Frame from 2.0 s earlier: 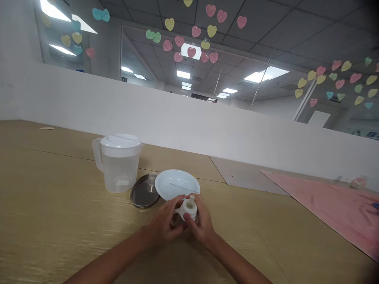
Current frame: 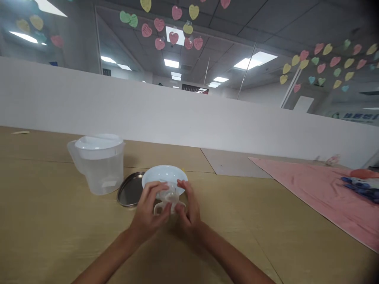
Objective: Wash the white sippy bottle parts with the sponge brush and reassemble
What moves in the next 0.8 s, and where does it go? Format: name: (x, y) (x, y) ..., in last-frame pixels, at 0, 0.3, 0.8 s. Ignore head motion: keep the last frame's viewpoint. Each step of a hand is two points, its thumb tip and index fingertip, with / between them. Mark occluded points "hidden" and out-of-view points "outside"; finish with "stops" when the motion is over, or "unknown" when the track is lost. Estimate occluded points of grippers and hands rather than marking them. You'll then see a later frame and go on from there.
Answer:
left hand: (167, 201)/(167, 189) (168, 208)/(170, 189) (171, 212)/(175, 195)
right hand: (178, 206)/(184, 185) (175, 210)/(177, 191) (180, 207)/(182, 192)

